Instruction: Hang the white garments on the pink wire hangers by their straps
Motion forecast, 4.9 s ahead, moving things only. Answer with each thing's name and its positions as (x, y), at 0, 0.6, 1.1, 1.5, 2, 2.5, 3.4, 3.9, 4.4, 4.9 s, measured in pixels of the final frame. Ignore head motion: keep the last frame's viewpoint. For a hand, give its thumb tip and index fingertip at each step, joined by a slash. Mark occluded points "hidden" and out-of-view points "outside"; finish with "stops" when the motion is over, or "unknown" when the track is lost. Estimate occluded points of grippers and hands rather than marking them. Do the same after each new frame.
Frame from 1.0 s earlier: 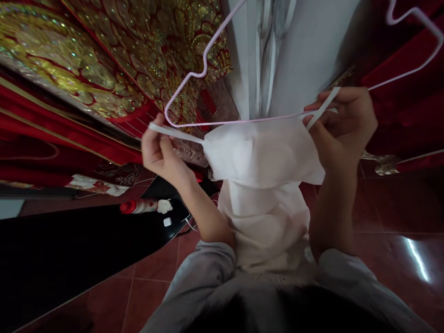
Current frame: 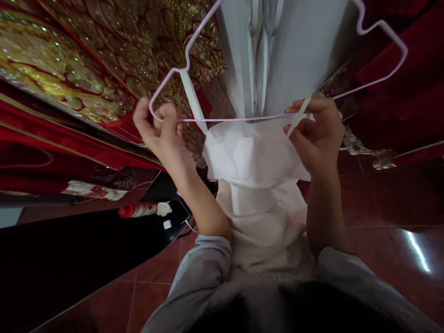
pink wire hanger: (271, 117) (270, 113) (269, 115) (267, 115) (260, 120) (261, 118) (265, 115) (270, 115) (268, 114) (277, 115)
left hand: (168, 105)/(154, 100) (202, 118)/(207, 122) (197, 118)/(204, 121) (202, 117)/(207, 122) (199, 127)/(210, 134) (91, 128)/(105, 91) (198, 122)/(210, 124) (201, 123)/(211, 124) (205, 122)/(215, 123) (148, 136)/(138, 127)
right hand: (282, 129)/(294, 111) (329, 122)/(364, 85) (354, 88)/(365, 21) unknown

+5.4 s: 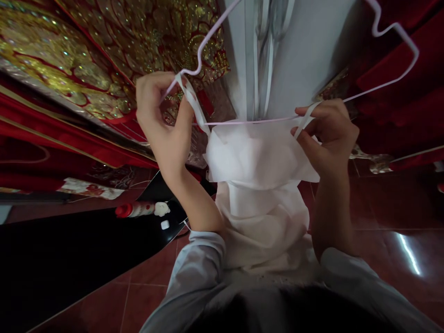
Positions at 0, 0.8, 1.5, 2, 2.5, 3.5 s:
pink wire hanger: (277, 119) (267, 120) (277, 116) (280, 119) (285, 118) (261, 124)
white strappy dress: (260, 190) (261, 192) (267, 191) (270, 191) (271, 191) (261, 192)
left hand: (182, 100)/(161, 99) (198, 115)/(203, 119) (201, 111)/(208, 116) (197, 112)/(205, 115) (207, 115)/(214, 119) (159, 93)/(143, 68)
right hand: (291, 132)/(298, 114) (284, 136)/(289, 118) (393, 66)/(414, 43) unknown

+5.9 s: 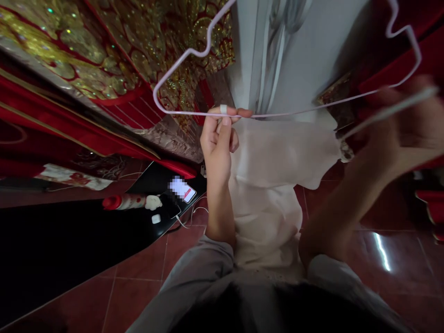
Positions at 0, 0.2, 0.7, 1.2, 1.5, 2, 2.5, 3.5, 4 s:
pink wire hanger: (284, 114) (275, 116) (281, 117) (281, 117) (277, 118) (275, 116) (288, 112) (289, 113) (260, 118)
white strappy dress: (269, 190) (269, 191) (267, 190) (268, 189) (266, 190) (263, 190) (269, 191) (270, 191) (259, 192)
left hand: (227, 112)/(235, 117) (231, 115)/(237, 118) (165, 122)/(163, 102) (208, 80)/(199, 76) (205, 61)/(195, 31) (204, 101)/(209, 108) (203, 98)/(207, 103) (206, 100)/(211, 106) (207, 117)/(217, 126)

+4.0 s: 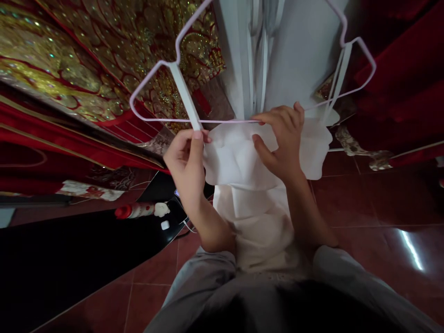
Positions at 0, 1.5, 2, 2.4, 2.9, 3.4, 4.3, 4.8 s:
pink wire hanger: (250, 121) (265, 115) (270, 116) (274, 113) (277, 114) (268, 119) (265, 113) (272, 113)
white strappy dress: (253, 194) (260, 191) (263, 193) (265, 191) (261, 189) (258, 193) (258, 190) (263, 192)
left hand: (195, 127)/(206, 134) (206, 118)/(211, 121) (208, 117)/(210, 121) (206, 116)/(211, 121) (174, 127)/(166, 116) unknown
right hand: (257, 135)/(252, 122) (326, 114)/(329, 106) (374, 52)/outside unknown

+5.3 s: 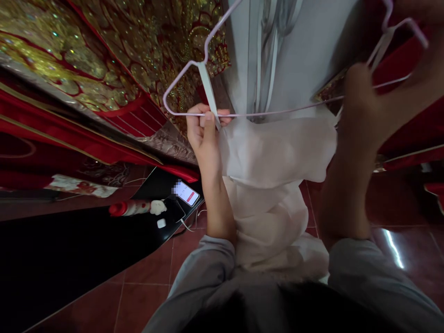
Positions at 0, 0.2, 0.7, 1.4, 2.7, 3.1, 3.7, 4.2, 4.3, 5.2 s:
pink wire hanger: (288, 111) (267, 117) (266, 118) (264, 118) (280, 114) (283, 116) (287, 115) (264, 120) (269, 118) (278, 119)
white strappy dress: (271, 190) (262, 190) (258, 192) (260, 189) (269, 191) (273, 193) (274, 192) (269, 192) stops
left hand: (210, 108)/(208, 113) (207, 111)/(209, 115) (164, 101)/(192, 98) (98, 127)/(129, 64) (229, 120)/(233, 119) (219, 117)/(232, 119) (218, 114)/(231, 119) (235, 132)/(233, 131) (227, 135)/(224, 137) (149, 107)/(143, 114)
right hand: (345, 85)/(365, 32) (271, 138)/(273, 115) (272, 139)/(271, 119) (272, 140)/(271, 118) (345, 112)/(350, 108) (364, 73)/(364, 50) unknown

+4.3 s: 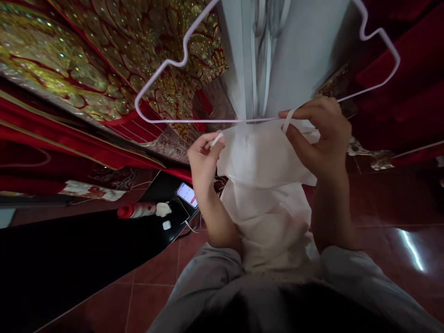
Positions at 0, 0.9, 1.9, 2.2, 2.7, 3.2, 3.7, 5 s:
pink wire hanger: (264, 119) (273, 120) (266, 121) (265, 116) (273, 115) (279, 115) (266, 121) (271, 117)
left hand: (225, 137)/(222, 139) (148, 115)/(143, 121) (193, 106)/(143, 95) (186, 113)/(199, 117) (188, 113)/(202, 117) (190, 111)/(204, 118) (199, 124)/(211, 132) (203, 121)/(212, 126)
right hand: (282, 128)/(280, 121) (291, 125)/(291, 122) (284, 129)/(279, 125) (284, 128)/(279, 120) (350, 53)/(355, 34) (306, 110)/(305, 91) (276, 142)/(272, 120) (316, 126)/(328, 98)

